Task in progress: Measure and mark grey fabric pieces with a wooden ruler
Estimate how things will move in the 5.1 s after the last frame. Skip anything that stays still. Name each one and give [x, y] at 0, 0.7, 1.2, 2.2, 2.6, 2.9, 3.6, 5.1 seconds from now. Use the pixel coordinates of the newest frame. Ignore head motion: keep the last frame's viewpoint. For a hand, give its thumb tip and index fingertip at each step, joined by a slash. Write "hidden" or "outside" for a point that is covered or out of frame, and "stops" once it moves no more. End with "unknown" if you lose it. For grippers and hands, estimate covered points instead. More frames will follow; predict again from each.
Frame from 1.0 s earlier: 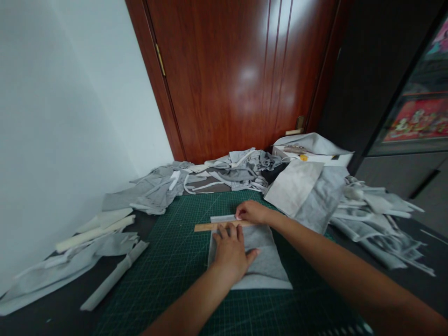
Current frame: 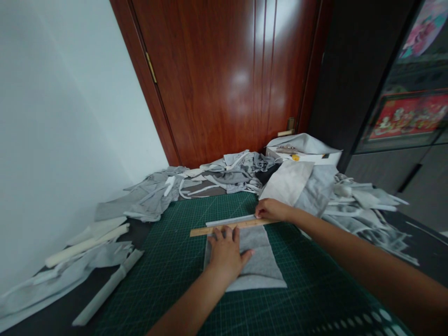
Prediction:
wooden ruler: [234, 227] [236, 226] [235, 225] [224, 218] [223, 218] [222, 219] [221, 220] [227, 243]
grey fabric piece with white edges: [243, 253] [243, 253] [242, 252] [230, 241] [230, 240] [231, 240] [230, 240] [230, 249]
left hand: [252, 250]/[237, 229] [252, 250]/[236, 228] [252, 248]/[237, 226] [241, 238]/[228, 219] [240, 235]/[235, 219] [241, 238]/[237, 220] [244, 239]/[238, 221] [254, 285]/[243, 246]
right hand: [260, 216]/[257, 220] [274, 205]/[273, 209] [274, 215]/[269, 217] [259, 217]/[255, 211] [246, 212]/[244, 210] [241, 211]/[239, 212] [235, 213]/[234, 212] [235, 211]/[234, 211]

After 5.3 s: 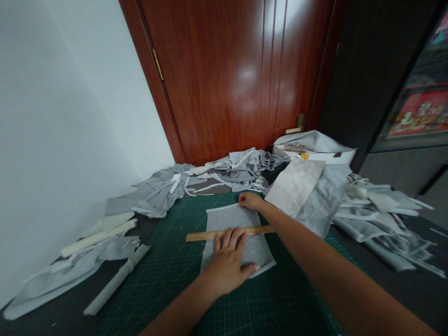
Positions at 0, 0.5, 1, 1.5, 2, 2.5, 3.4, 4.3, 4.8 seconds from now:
wooden ruler: [231, 233] [232, 238] [234, 247] [232, 249] [234, 245] [242, 245] [239, 245] [242, 243] [244, 244]
left hand: [259, 268]/[248, 235] [261, 277]/[251, 241] [269, 290]/[255, 251] [268, 290]/[255, 251] [267, 290]/[255, 250] [268, 283]/[256, 249] [274, 278]/[260, 248] [263, 283]/[271, 273] [272, 297]/[276, 277]
right hand: [240, 205]/[239, 205] [240, 203]/[240, 202] [240, 203]/[240, 202] [222, 213]/[220, 210] [221, 206]/[221, 205] [249, 210]/[250, 210] [253, 214]/[249, 216] [258, 231]/[253, 233] [252, 243]/[244, 242]

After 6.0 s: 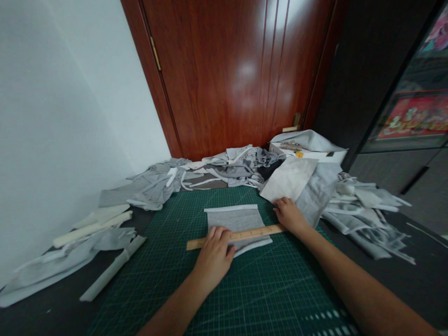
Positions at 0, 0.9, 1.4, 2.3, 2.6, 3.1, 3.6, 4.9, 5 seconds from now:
pink tailor's chalk: hidden hidden hidden [209, 227] [210, 231] [207, 236] [207, 236] [223, 234] [227, 233]
left hand: [232, 247]/[236, 237] [231, 246]/[233, 239] [238, 251]/[245, 241] [253, 269]/[240, 242] [244, 269]/[233, 244] [244, 270]/[231, 246] [244, 265]/[228, 243] stops
right hand: [276, 208]/[272, 204] [267, 212]/[261, 210] [276, 208]/[273, 208] [209, 229]/[210, 229] [211, 232]/[211, 232] [209, 235]/[206, 236] [209, 236]/[206, 237] [225, 232]/[221, 234] [228, 232]/[225, 234]

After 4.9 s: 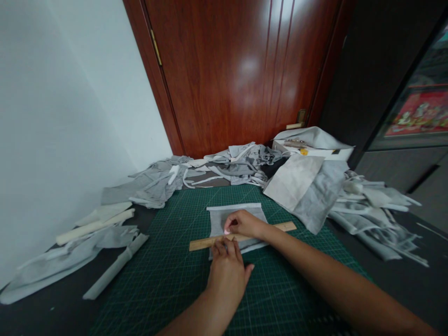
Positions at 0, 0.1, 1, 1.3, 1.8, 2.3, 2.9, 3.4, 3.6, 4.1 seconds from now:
wooden ruler: [243, 236] [243, 236] [243, 235] [242, 235] [243, 235] [242, 239] [243, 240] [244, 249] [244, 250] [246, 247]
pink tailor's chalk: [227, 232] [231, 231] [264, 224] [279, 220] [275, 211] [271, 203] stops
left hand: [246, 263]/[233, 239] [246, 264]/[234, 239] [248, 263]/[237, 239] [248, 263]/[237, 238] [245, 256]/[238, 238] [244, 245]/[246, 247] [236, 244]/[238, 229] [235, 250]/[242, 247] [235, 250]/[241, 247] [214, 219]/[225, 211]
right hand: [228, 231]/[225, 233] [231, 230]/[228, 233] [263, 225]/[262, 227] [282, 219]/[279, 223] [276, 205]/[269, 204] [265, 229]/[262, 229] [264, 237]/[263, 232] [258, 215]/[248, 215] [252, 217]/[247, 209] [248, 220]/[246, 210]

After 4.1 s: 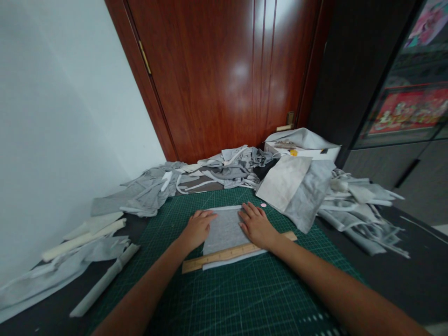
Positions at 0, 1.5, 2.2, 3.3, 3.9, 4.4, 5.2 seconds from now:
grey fabric piece with white edges: [231, 234] [218, 237] [213, 240] [214, 237] [214, 237] [180, 219] [255, 200]
left hand: [207, 224]/[219, 216] [189, 221]/[189, 223] [184, 220]/[186, 222] [186, 218]/[186, 220] [183, 215]/[183, 218] [152, 209]/[157, 211] [224, 227]/[227, 220]
right hand: [241, 224]/[239, 214] [248, 247]/[236, 247] [248, 249]/[238, 250] [247, 248]/[237, 248] [247, 248]/[237, 248] [250, 242]/[242, 242] [265, 199]/[259, 191]

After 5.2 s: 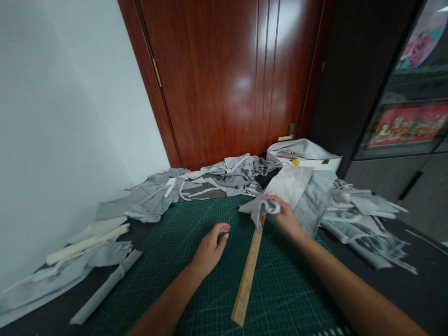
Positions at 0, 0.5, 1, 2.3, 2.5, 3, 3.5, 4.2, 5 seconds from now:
wooden ruler: [251, 261] [251, 261] [251, 261] [252, 256] [251, 256] [242, 256] [245, 264] stops
grey fabric piece with white edges: [259, 208] [294, 183] [291, 185] stops
small light grey fabric piece: hidden hidden hidden [182, 215] [195, 211] [195, 225] [216, 242] [228, 251] [230, 237]
left hand: [227, 235]/[230, 227] [229, 240]/[236, 234] [202, 226]/[205, 221] [172, 214]/[175, 210] [183, 212]/[188, 209] [185, 211]/[188, 214] [212, 211]/[221, 225] [226, 234]/[224, 234] [214, 225]/[214, 227]
right hand: [268, 207]/[263, 199] [301, 200]/[302, 184] [291, 205]/[285, 195] [260, 232]/[251, 229] [262, 234]/[253, 230] [259, 238]/[255, 234] [248, 240]/[252, 244] [246, 248]/[247, 247] [256, 229]/[247, 226]

